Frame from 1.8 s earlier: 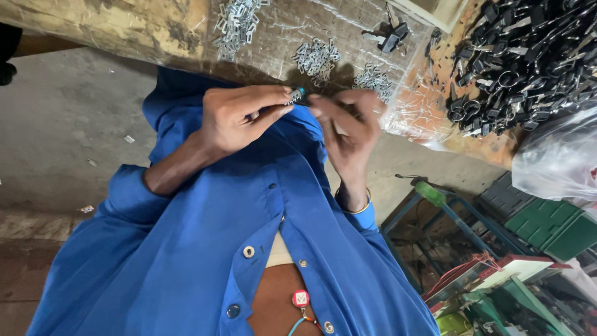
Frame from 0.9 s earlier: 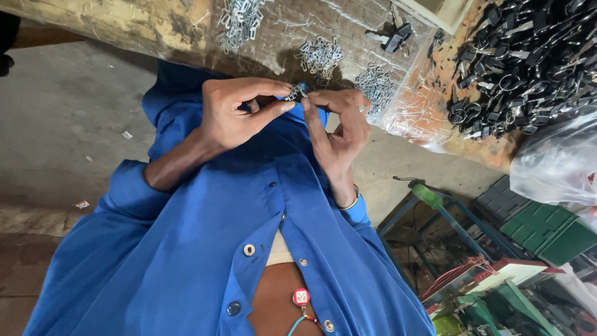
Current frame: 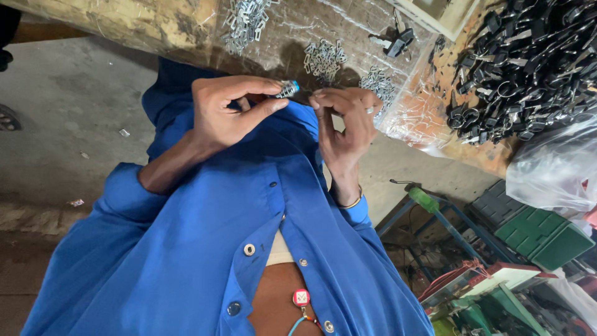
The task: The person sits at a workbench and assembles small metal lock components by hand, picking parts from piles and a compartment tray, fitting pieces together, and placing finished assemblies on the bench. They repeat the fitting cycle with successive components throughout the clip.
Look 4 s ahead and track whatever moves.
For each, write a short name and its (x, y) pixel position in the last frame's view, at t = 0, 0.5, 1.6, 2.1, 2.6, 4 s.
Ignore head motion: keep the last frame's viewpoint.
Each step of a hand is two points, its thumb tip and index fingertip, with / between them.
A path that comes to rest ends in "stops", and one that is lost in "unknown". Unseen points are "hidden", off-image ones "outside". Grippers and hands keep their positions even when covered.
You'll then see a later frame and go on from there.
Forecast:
metal lock cylinder with blue end: (287, 90) (284, 87) (277, 81) (276, 80) (262, 90) (244, 84)
left hand: (280, 101)/(274, 88) (273, 98)/(271, 83) (270, 94)/(264, 78) (269, 91)/(262, 76) (254, 104)/(249, 91) (241, 98)/(229, 81)
right hand: (312, 99)/(318, 98) (290, 100)/(310, 86) (315, 108)/(349, 81) (304, 101)/(309, 96) (265, 103)/(276, 97) (264, 96)/(267, 83)

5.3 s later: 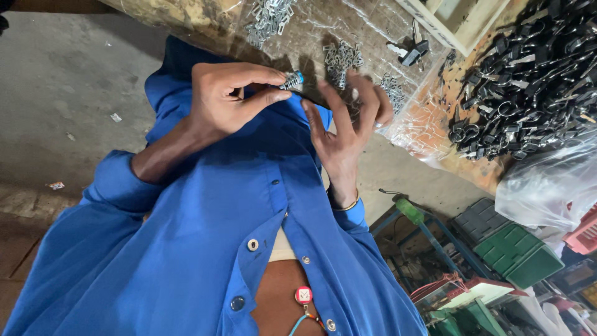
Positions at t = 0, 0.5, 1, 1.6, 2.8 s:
metal lock cylinder with blue end: (292, 80) (295, 82) (299, 96) (312, 144) (336, 263)
small bunch of black-headed keys: (412, 52) (412, 52) (412, 52) (404, 73) hidden
left hand: (285, 93)/(280, 77) (289, 96)/(280, 79) (286, 108)/(285, 98) (309, 148)/(313, 137) (291, 207)/(282, 192)
right hand: (307, 103)/(318, 91) (303, 102)/(353, 79) (296, 108)/(318, 85) (394, 99)/(412, 97) (377, 187)/(374, 179)

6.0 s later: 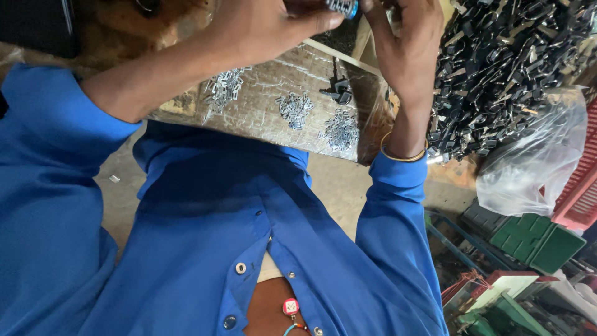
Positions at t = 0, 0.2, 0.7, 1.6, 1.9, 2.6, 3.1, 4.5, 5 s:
metal lock cylinder with blue end: (342, 7) (346, 8) (344, 14) (347, 1) (344, 7) (345, 14) (340, 19) (347, 12) (340, 11)
left hand: (334, 25)/(333, 6) (336, 27)/(341, 2) (341, 32)/(337, 7) (333, 18)/outside (336, 25)/(337, 1) (338, 32)/(339, 11) (335, 33)/(335, 14) (332, 25)/(326, 16) (333, 24)/(333, 7)
right hand: (367, 4)/(378, 3) (376, 1)/(374, 1) (362, 3)/(363, 7) (365, 5)/outside (366, 0)/(367, 4) (360, 2)/(358, 9) (346, 14)/(353, 9) (366, 0)/(369, 1) (355, 11)/(362, 7)

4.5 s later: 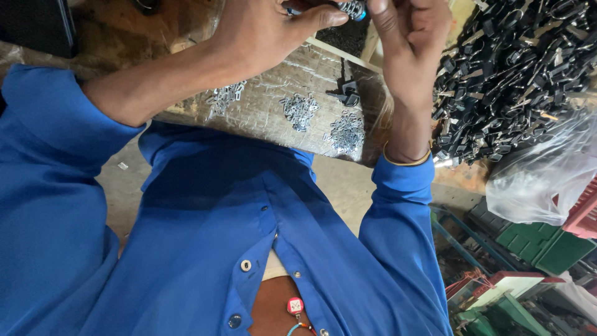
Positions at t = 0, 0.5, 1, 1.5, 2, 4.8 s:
metal lock cylinder with blue end: (352, 9) (343, 9) (353, 11) (355, 12) (352, 13) (269, 93)
left hand: (334, 23)/(328, 13) (335, 22)/(336, 4) (333, 23)/(333, 8) (334, 25)/(334, 10) (334, 30)/(333, 14) (258, 107)/(249, 99)
right hand: outside (360, 9)/(367, 4) outside (384, 3)/outside (365, 17)/(377, 15) (253, 159)/(258, 154)

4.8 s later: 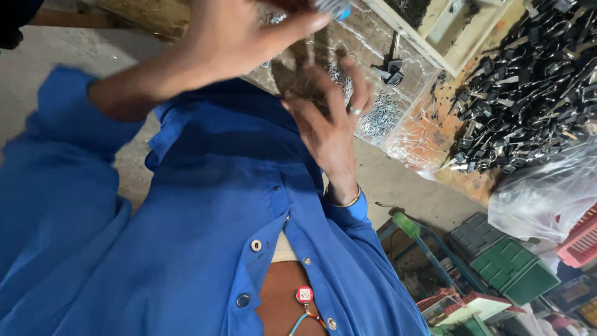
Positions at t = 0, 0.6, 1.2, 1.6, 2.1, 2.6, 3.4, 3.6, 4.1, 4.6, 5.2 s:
metal lock cylinder with blue end: (334, 7) (313, 106) (314, 108) (314, 107) (311, 107) (312, 107) (312, 107) (295, 96) (311, 107) (316, 107) (316, 112)
left hand: (317, 24)/(309, 12) (306, 116)/(304, 101) (307, 117)/(306, 106) (304, 117)/(305, 102) (304, 116)/(303, 101) (306, 116)/(303, 101) (303, 116)/(300, 107) (290, 106)/(286, 93) (304, 116)/(301, 102) (303, 116)/(303, 107) (308, 121)/(307, 107)
right hand: (282, 105)/(291, 97) (333, 116)/(341, 111) (318, 122)/(326, 115) (343, 135)/(379, 120) (343, 138)/(354, 129) (328, 121)/(336, 117) (310, 117)/(320, 109) (308, 107)/(332, 82) (323, 117)/(327, 115) (320, 118)/(339, 103) (333, 129)/(354, 116)

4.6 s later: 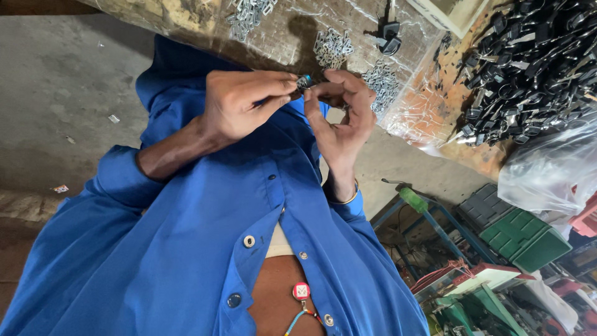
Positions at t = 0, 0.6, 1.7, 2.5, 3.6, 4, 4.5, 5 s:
metal lock cylinder with blue end: (303, 83) (304, 89) (303, 88) (310, 94) (307, 88) stops
left hand: (289, 95)/(288, 84) (296, 99)/(293, 83) (295, 98)/(293, 82) (295, 104)/(297, 97) (291, 97)/(293, 85) (292, 100)/(294, 92) (296, 99)/(293, 84) (297, 99)/(293, 86)
right hand: (309, 95)/(329, 75) (326, 107)/(349, 89) (338, 112)/(345, 113) (308, 108)/(317, 109) (310, 98)/(321, 91) (303, 107)/(310, 103) (327, 108)/(336, 106) (319, 105)/(322, 101)

